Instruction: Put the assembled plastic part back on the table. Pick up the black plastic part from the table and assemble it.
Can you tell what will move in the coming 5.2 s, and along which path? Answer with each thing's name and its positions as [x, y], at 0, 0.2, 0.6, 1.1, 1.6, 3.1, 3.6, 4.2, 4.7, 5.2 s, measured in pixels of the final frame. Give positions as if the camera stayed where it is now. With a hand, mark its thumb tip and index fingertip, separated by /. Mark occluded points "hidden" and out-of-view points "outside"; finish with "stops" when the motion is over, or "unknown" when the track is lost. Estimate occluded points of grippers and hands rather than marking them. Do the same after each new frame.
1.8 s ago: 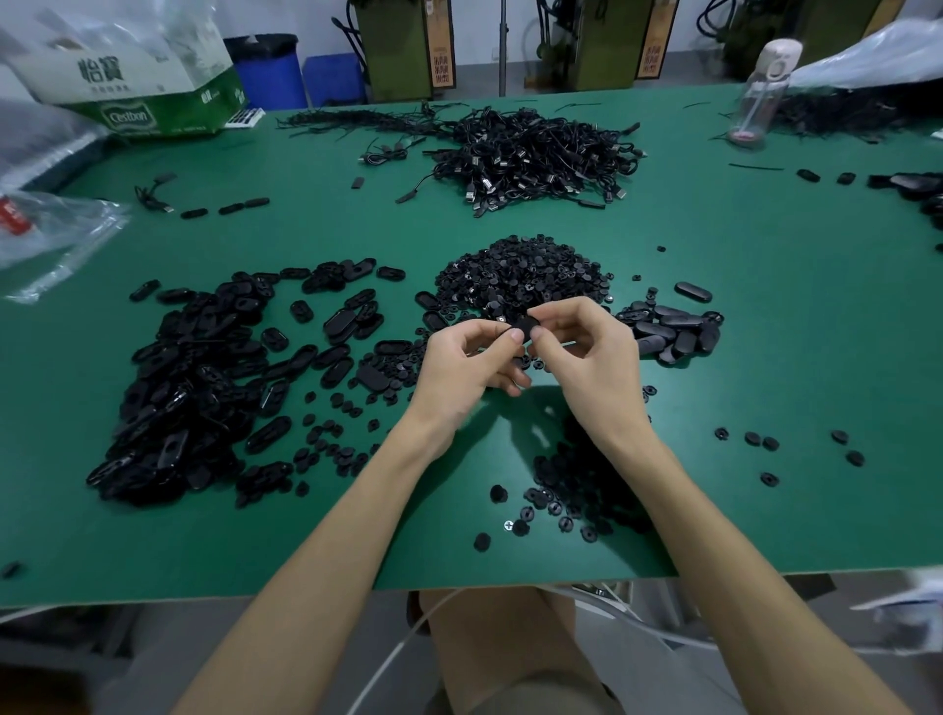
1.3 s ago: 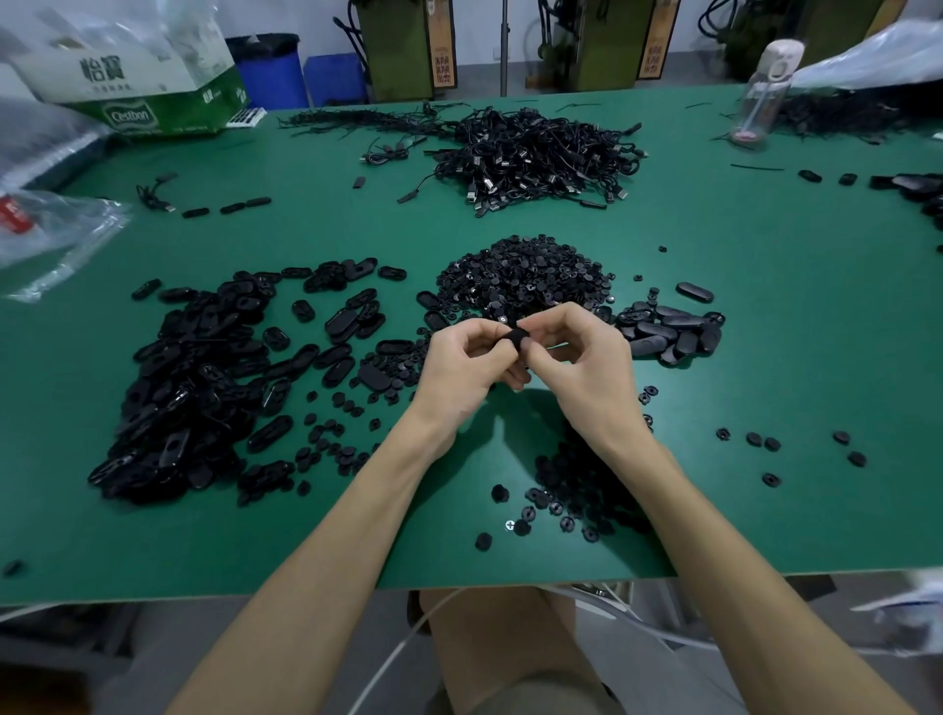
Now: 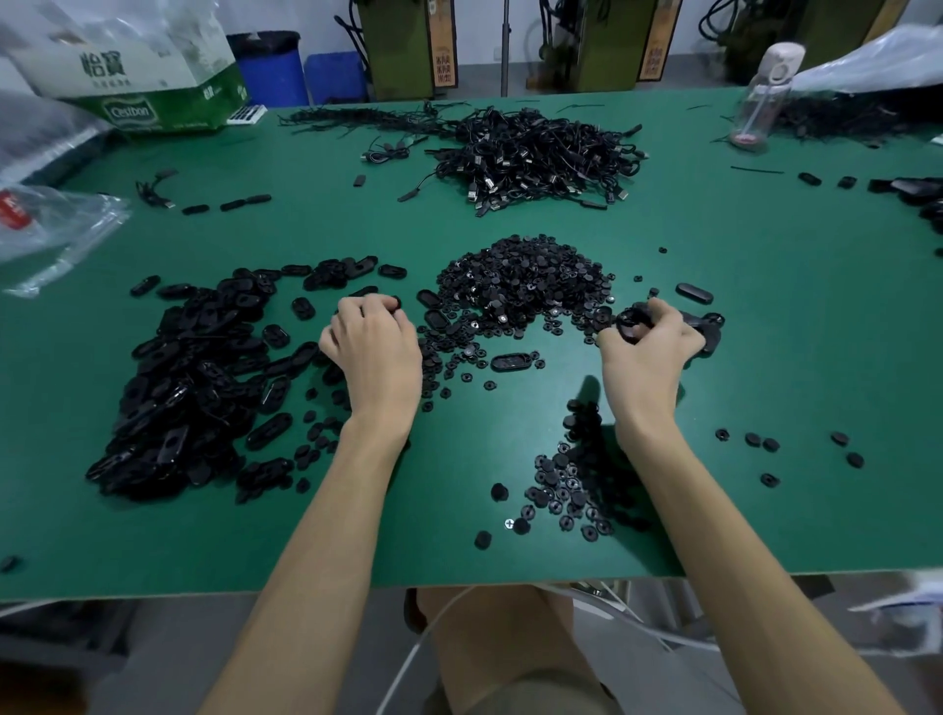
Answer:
black oval plastic shell: hidden [425, 303] [511, 330] [521, 335] [513, 325] [523, 327] [522, 329] [487, 316] [499, 316] [522, 337]
left hand: [393, 310]/[389, 304] [430, 306]/[416, 302] [501, 331]/[506, 325] [516, 346]/[519, 325] [508, 336]/[503, 322] [519, 344]/[515, 333] [520, 346]/[519, 335] [492, 327]/[495, 326] [490, 331]/[496, 330] [513, 348]/[517, 345]
right hand: [614, 330]/[650, 298] [573, 329]/[577, 286] [561, 355]/[550, 345] [566, 331]/[559, 321] [538, 335]/[544, 318] [532, 337]/[546, 311] [535, 338]/[545, 318] [525, 358]/[499, 301] [532, 345]/[513, 293] [539, 336]/[531, 326]

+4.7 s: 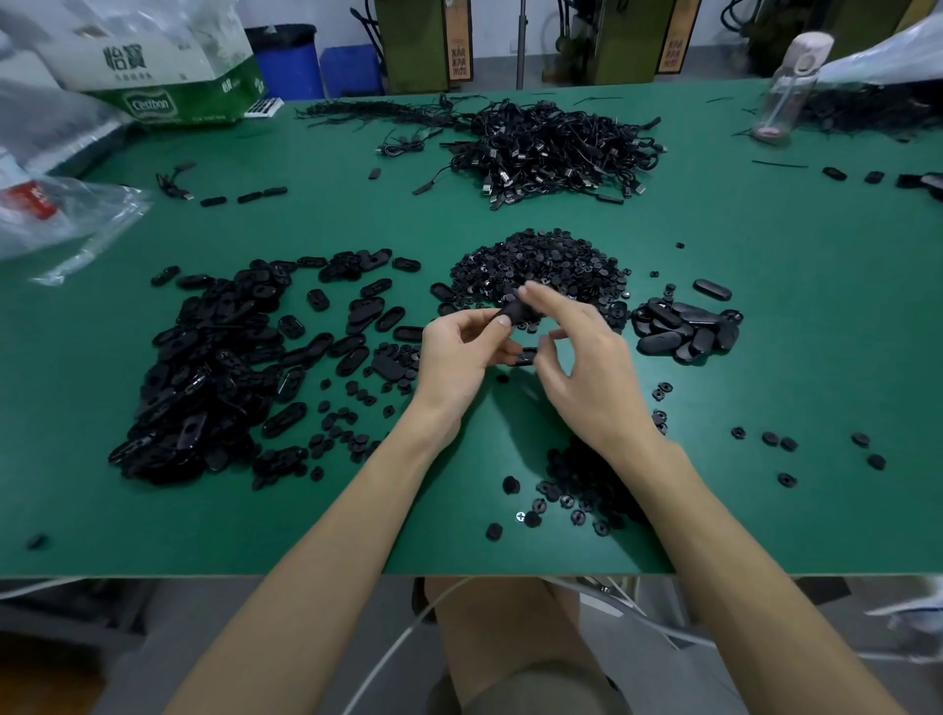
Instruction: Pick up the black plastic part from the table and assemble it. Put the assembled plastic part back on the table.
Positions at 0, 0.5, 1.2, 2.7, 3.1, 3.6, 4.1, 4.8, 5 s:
black oval plastic shell: [513, 310] [536, 331] [536, 334] hidden hidden hidden hidden hidden hidden
black oval plastic shell: hidden hidden hidden [318, 298] [459, 329] [515, 329] [522, 324] stops
left hand: [503, 324]/[509, 324] [526, 341]/[531, 338] [529, 334]/[534, 329] [288, 342]/[314, 344] [459, 329]/[465, 313] [511, 328]/[515, 303] [511, 336]/[519, 305] [516, 336]/[516, 320] [513, 334]/[510, 318]
right hand: [546, 338]/[528, 286] [552, 330]/[545, 320] [557, 329]/[534, 327] [484, 385]/[477, 339] [517, 369]/[511, 366] [545, 334]/[532, 331] [541, 328]/[544, 324] stops

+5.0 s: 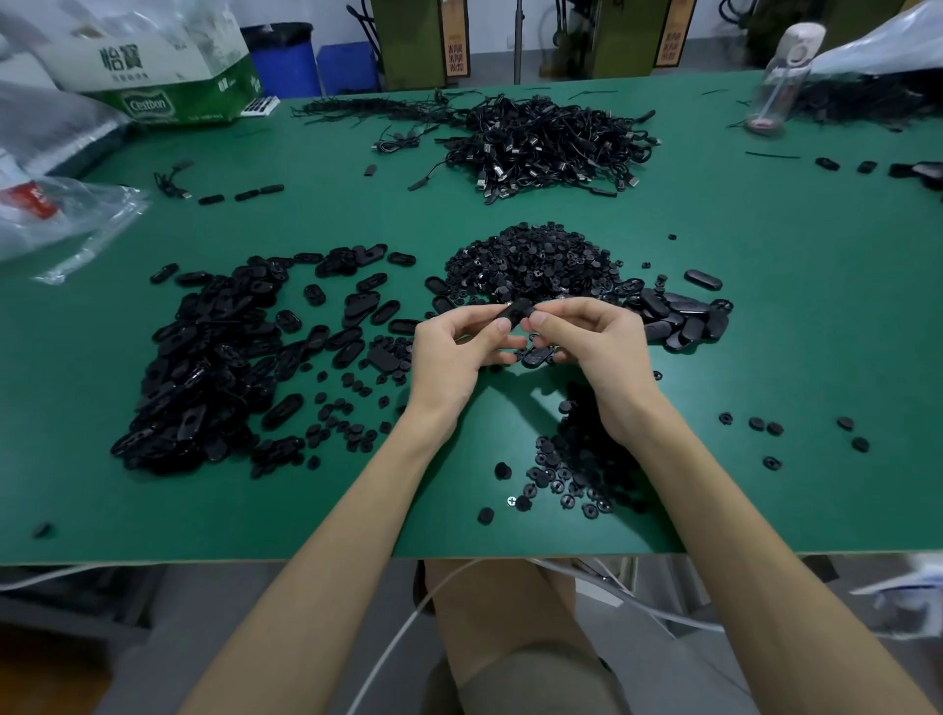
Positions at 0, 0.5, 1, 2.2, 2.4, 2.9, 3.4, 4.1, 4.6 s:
black oval plastic shell: [517, 311] [522, 316] [523, 316] [507, 329] [508, 330] [520, 325] [640, 302] hidden hidden
left hand: [505, 325]/[502, 310] [510, 327]/[513, 314] [518, 329]/[519, 317] [512, 343]/[519, 336] [508, 342]/[518, 333] [509, 328]/[512, 319] [295, 320]/[305, 307] [325, 286]/[337, 261] [510, 317]/[509, 301]
right hand: [535, 318]/[536, 313] [535, 322]/[537, 318] [538, 323]/[537, 322] [528, 336]/[521, 319] [530, 336]/[517, 320] [547, 326]/[520, 315] [613, 314]/[659, 280] [507, 346]/[518, 317] [561, 340]/[546, 330]

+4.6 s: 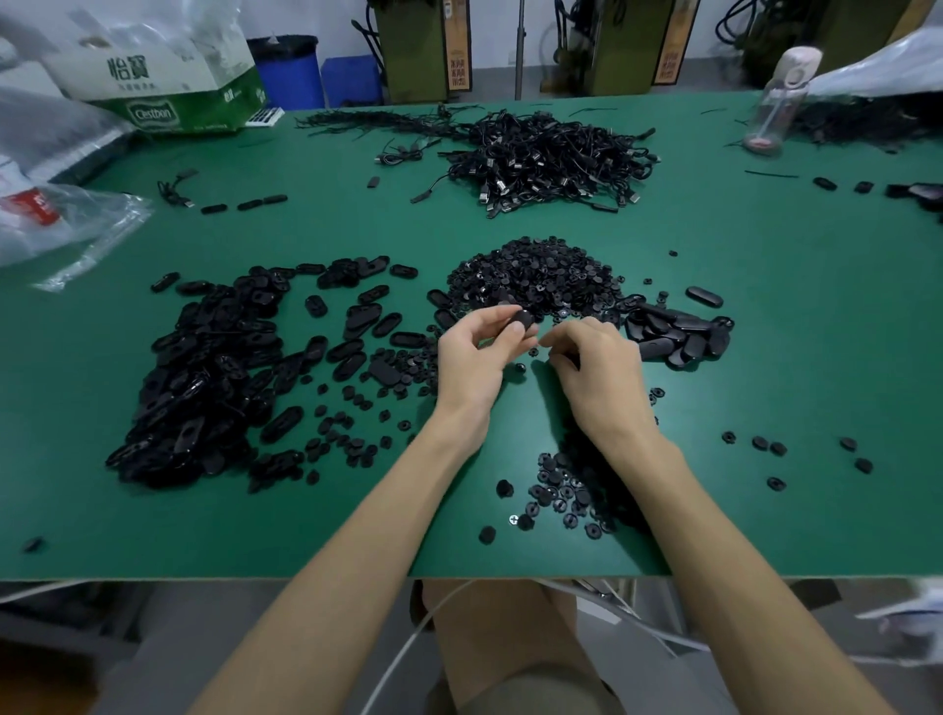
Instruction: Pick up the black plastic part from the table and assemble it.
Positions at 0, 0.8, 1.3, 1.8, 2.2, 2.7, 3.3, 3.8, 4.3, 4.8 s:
black oval plastic shell: [520, 321] [527, 323] [534, 322] [528, 312] [530, 313] [537, 320] stops
left hand: [513, 331]/[512, 314] [522, 333]/[528, 318] [524, 332]/[528, 317] [519, 330]/[517, 323] [521, 330]/[522, 324] [528, 335]/[524, 327] [535, 341]/[534, 335] stops
right hand: [564, 354]/[549, 344] [560, 341]/[551, 327] [569, 336]/[552, 332] [570, 333]/[553, 327] [561, 328]/[551, 326] [563, 326]/[555, 319] [557, 325]/[552, 322] stops

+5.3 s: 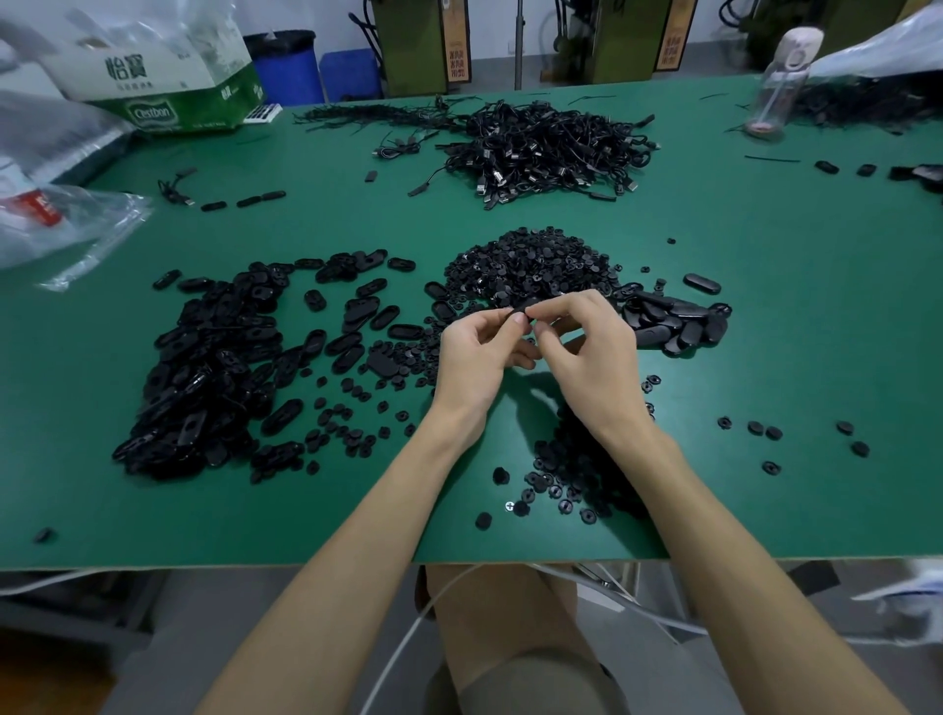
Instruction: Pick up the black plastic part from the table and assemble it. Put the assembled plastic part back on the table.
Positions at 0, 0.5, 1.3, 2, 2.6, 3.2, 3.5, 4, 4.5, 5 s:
black oval plastic shell: [520, 314] [540, 315] [532, 320] [622, 294] hidden hidden hidden hidden hidden hidden
black oval plastic shell: [371, 288] [371, 288] [371, 288] [371, 288] [431, 300] [497, 313] [490, 316] [518, 314] stops
left hand: [517, 319]/[527, 325] [539, 327]/[545, 330] [529, 335]/[536, 333] [447, 290]/[462, 266] [370, 278]/[366, 272] [509, 311]/[522, 303] [485, 313]/[508, 306] [514, 328]/[522, 314] [520, 330]/[520, 309] [522, 331]/[520, 309]
right hand: [543, 324]/[532, 315] [562, 312]/[551, 302] [551, 322]/[536, 309] [615, 304]/[636, 268] [516, 348]/[520, 322] [508, 359]/[515, 342] [515, 353]/[520, 354] [563, 308]/[548, 301] [550, 309]/[549, 304] [542, 315]/[543, 312]

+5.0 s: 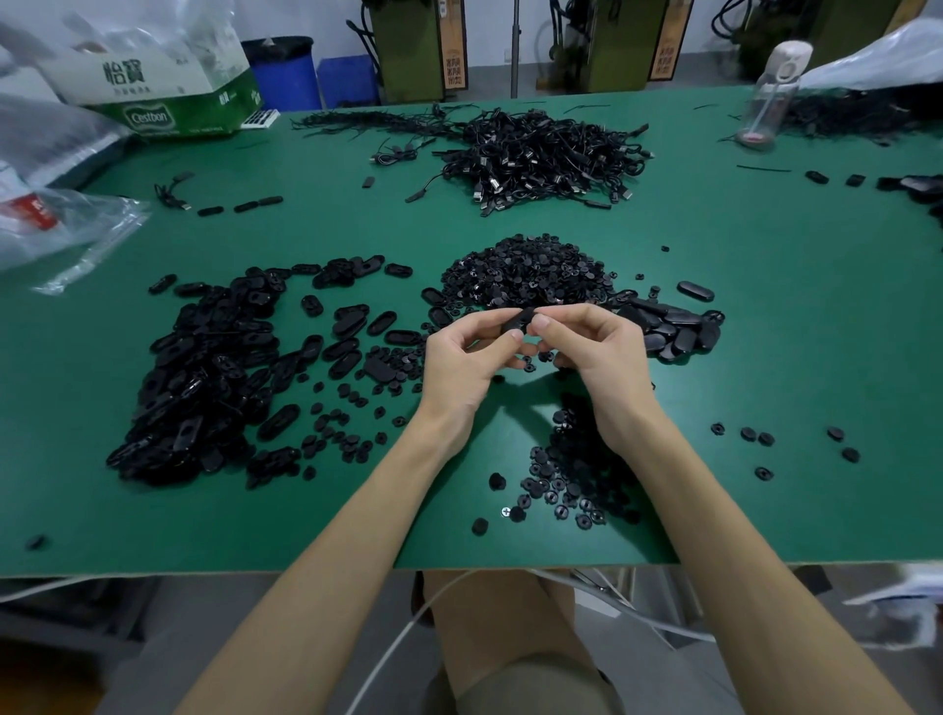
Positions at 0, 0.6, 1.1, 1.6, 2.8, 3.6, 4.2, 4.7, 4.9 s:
black oval plastic shell: [519, 320] [511, 318] [520, 328] [505, 323] [515, 326] [648, 310] hidden hidden hidden
black oval plastic shell: [398, 270] [398, 270] [398, 270] [398, 270] [398, 270] [398, 270] [410, 279] [493, 305] [490, 306]
left hand: [519, 337]/[516, 315] [506, 334]/[509, 314] [518, 342]/[520, 324] [510, 333]/[508, 323] [512, 334]/[508, 326] [347, 301]/[371, 253] [391, 279]/[394, 275] [493, 315]/[496, 300] [488, 322]/[491, 305]
right hand: [538, 322]/[539, 318] [529, 327]/[529, 320] [536, 331]/[536, 329] [534, 337]/[514, 326] [538, 334]/[513, 325] [618, 327]/[670, 284] [544, 325]/[546, 297] [493, 386]/[503, 378] [511, 362]/[518, 360]

